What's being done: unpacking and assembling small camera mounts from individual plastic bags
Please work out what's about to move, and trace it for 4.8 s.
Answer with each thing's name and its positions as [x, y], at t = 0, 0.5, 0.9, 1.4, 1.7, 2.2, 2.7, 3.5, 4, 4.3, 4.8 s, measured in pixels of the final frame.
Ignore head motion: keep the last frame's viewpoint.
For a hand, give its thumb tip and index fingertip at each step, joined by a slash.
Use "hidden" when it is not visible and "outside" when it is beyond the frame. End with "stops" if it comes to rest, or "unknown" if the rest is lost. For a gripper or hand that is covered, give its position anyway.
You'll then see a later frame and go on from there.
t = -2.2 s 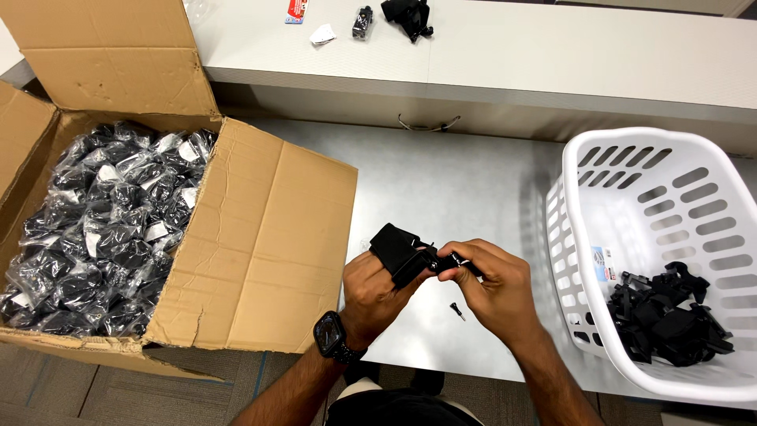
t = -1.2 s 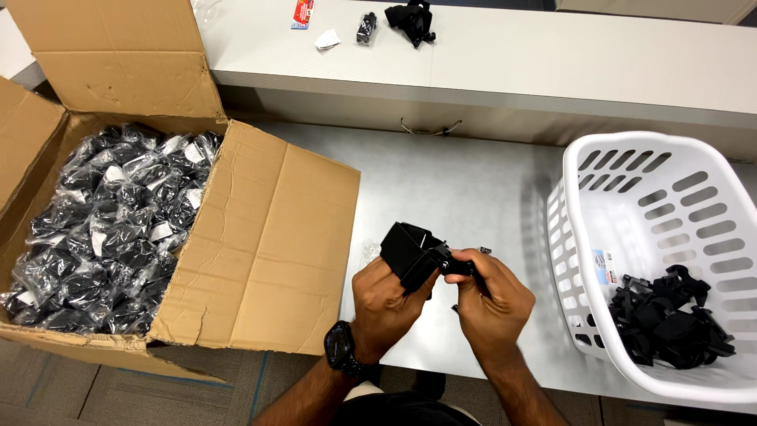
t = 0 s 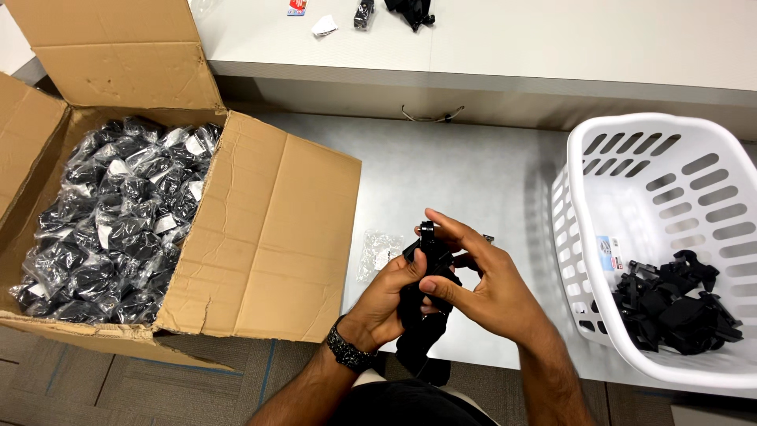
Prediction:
black strap with camera mount: [425, 282] [427, 285] [422, 274] [424, 273] [416, 270] [420, 266] [434, 270] [443, 252] [472, 275] [472, 282] [483, 284]
black thumbscrew: [458, 297] [458, 297] [458, 297] [468, 275] [475, 261] [486, 234] [465, 253] [492, 258] [522, 276] [526, 285] [526, 284]
left hand: [426, 244]/[444, 265] [421, 238]/[444, 266] [412, 243]/[439, 245] [419, 252]/[437, 250] [411, 249]/[430, 246] [411, 240]/[431, 238] [427, 244]/[444, 249] [463, 254]/[460, 237] [483, 257]/[480, 250] [486, 273]/[478, 257] [502, 279]/[491, 264]
right hand: [419, 284]/[428, 208] [439, 285]/[430, 227] [450, 245]/[450, 224] [463, 304]/[454, 287] [465, 297]/[454, 294] [493, 239]/[502, 225] [463, 266]/[476, 250] [495, 266]/[497, 255] [510, 285]/[526, 273] [513, 297]/[523, 281] [521, 297]/[526, 280]

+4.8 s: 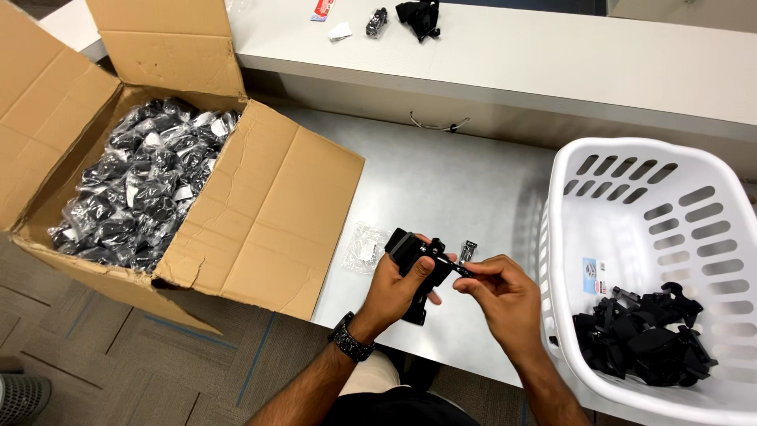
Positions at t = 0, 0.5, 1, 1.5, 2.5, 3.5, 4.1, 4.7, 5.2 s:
black strap with camera mount: [419, 263] [383, 238] [369, 231] [375, 224] [382, 234] [375, 211] stops
black thumbscrew: [459, 269] [421, 254] [401, 239] [405, 225] [398, 218] [415, 233] [408, 230] [405, 219] [403, 216]
left hand: [431, 258]/[433, 248] [401, 241]/[402, 237] [373, 224]/[384, 221] [379, 214]/[388, 212] [384, 213]/[395, 215] [387, 214]/[396, 209] [382, 211]/[391, 212] [382, 213]/[392, 211] [384, 208]/[399, 206]
right hand: [458, 283]/[466, 268] [432, 261]/[431, 262] [402, 251]/[407, 240] [413, 233]/[414, 228] [409, 235]/[406, 227] [423, 241]/[420, 236] [413, 237]/[411, 231] [409, 225]/[405, 217] [403, 223]/[405, 212]

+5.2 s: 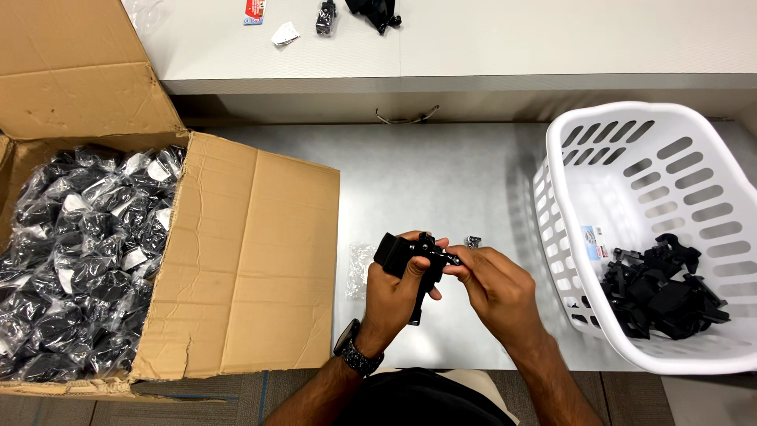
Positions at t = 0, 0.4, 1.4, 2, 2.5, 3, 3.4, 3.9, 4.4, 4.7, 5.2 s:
black strap with camera mount: [409, 260] [410, 261] [403, 265] [395, 261] stops
black thumbscrew: [451, 259] [447, 260] [435, 262] [432, 257] [427, 257] [429, 258] [426, 258] [424, 255] [435, 256] stops
left hand: [424, 253]/[429, 240] [431, 257]/[434, 245] [413, 244]/[422, 249] [407, 238]/[415, 243] [408, 250]/[410, 246] [400, 243]/[412, 248] [406, 247]/[411, 250] [405, 242]/[410, 246] stops
right hand: [447, 263]/[445, 249] [459, 257]/[444, 278] [429, 266]/[433, 259] [425, 263]/[433, 260] [433, 251]/[428, 281] [420, 264]/[421, 252] [431, 251]/[432, 281] [427, 253]/[432, 275] [425, 258]/[425, 246] [419, 264]/[422, 246] [423, 258]/[423, 252]

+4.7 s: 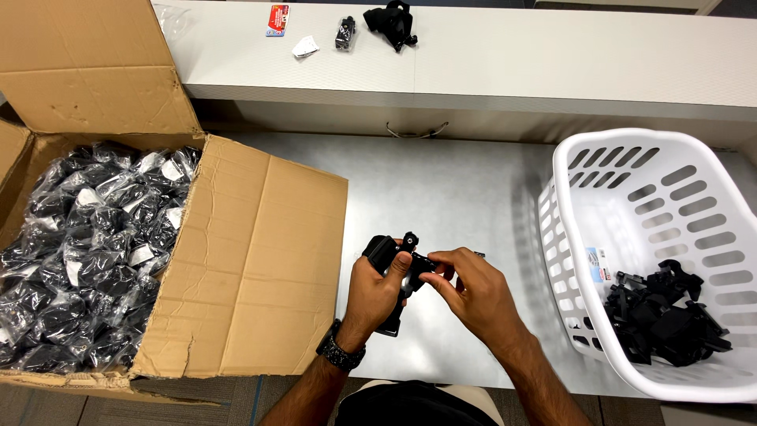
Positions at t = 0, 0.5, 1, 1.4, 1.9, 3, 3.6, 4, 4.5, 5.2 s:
black strap with camera mount: [396, 266] [397, 267] [398, 267] [404, 267] [406, 269] [419, 255] [419, 259] stops
black thumbscrew: [440, 267] [440, 267] [441, 266] [435, 266] [435, 267] [463, 267] [458, 274] [463, 274] [458, 275] [465, 273]
left hand: [408, 249]/[413, 252] [410, 250]/[416, 251] [411, 251]/[415, 254] [416, 253]/[419, 256] [421, 258]/[422, 257] [449, 258]/[439, 247] [447, 268]/[443, 249] [450, 269]/[447, 252] [448, 270]/[444, 252] [453, 266]/[449, 251]
right hand: [426, 274]/[429, 256] [429, 268]/[429, 263] [428, 267]/[432, 259] [439, 259]/[437, 284] [444, 263]/[441, 297] [459, 268]/[467, 276] [468, 263]/[461, 293] [458, 278]/[460, 279] [467, 268]/[459, 292] [461, 275]/[461, 282]

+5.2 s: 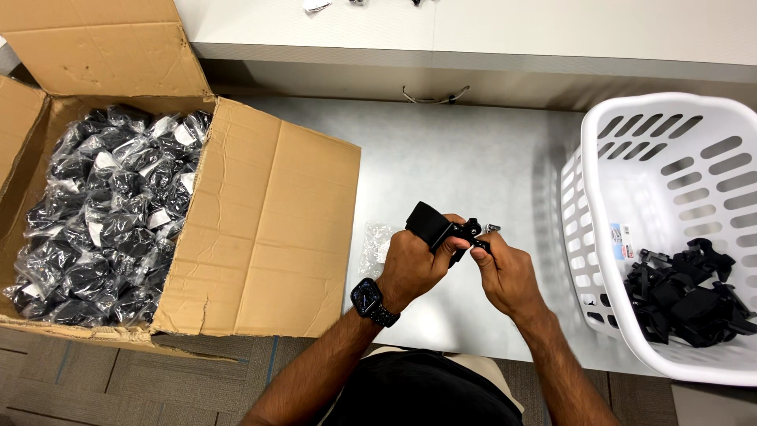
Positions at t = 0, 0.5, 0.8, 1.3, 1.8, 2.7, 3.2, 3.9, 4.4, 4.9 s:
black strap with camera mount: [436, 230] [439, 228] [451, 234] [455, 236] [454, 237] [439, 275] [442, 257] [422, 269] [404, 262] [412, 245]
black thumbscrew: [480, 245] [484, 244] [497, 253] [496, 256] [487, 261] [475, 282] [479, 268] [455, 272] [439, 266] [444, 249]
small mount part in clear plastic bag: [492, 230] [492, 230] [492, 230] [492, 230] [492, 230] [492, 230] [492, 230] [492, 230] [491, 238] [493, 270]
left hand: [467, 237]/[465, 221] [471, 238]/[466, 219] [485, 247]/[481, 228] [488, 249]/[484, 227] [485, 247]/[480, 227] [443, 264]/[456, 271] [478, 262]/[457, 272] [440, 267]/[433, 265] [424, 263]/[418, 273] [442, 257]/[425, 240]
right hand: [475, 247]/[475, 255] [479, 249]/[480, 255] [490, 257]/[497, 267] [517, 235]/[499, 269] [506, 231]/[485, 267] [460, 276]/[470, 289] [491, 263]/[474, 289] [483, 240]/[474, 248] [481, 264]/[478, 256] [487, 284]/[498, 288]

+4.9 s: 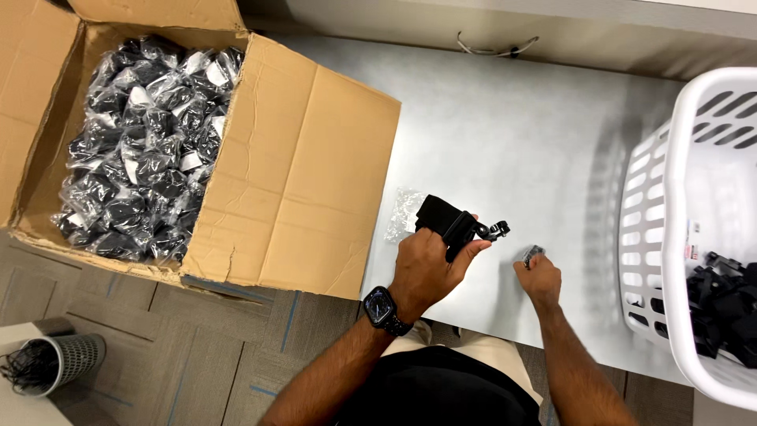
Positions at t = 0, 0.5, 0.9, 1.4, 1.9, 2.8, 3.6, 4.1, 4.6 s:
black strap with camera mount: [452, 226] [461, 226] [479, 229] [498, 238] [521, 256] [514, 250] [496, 244] [487, 235] [444, 254]
small mount part in clear plastic bag: [532, 254] [531, 246] [552, 247] [564, 252] [607, 287] [592, 276] [562, 253] [553, 246] [540, 271]
left hand: [485, 244]/[467, 223] [491, 248]/[477, 224] [504, 251]/[476, 242] [530, 267]/[492, 256] [567, 282]/[528, 278] [569, 274]/[530, 269] [536, 268]/[535, 243] [524, 258]/[526, 228] [459, 248]/[450, 245]
right hand: [521, 266]/[532, 271] [522, 264]/[538, 245] [510, 252]/[527, 240] [523, 255]/[528, 247] [550, 270]/[549, 257] [542, 258]/[532, 240] [523, 253]/[519, 241] [505, 243]/[508, 239] [503, 268]/[509, 262]

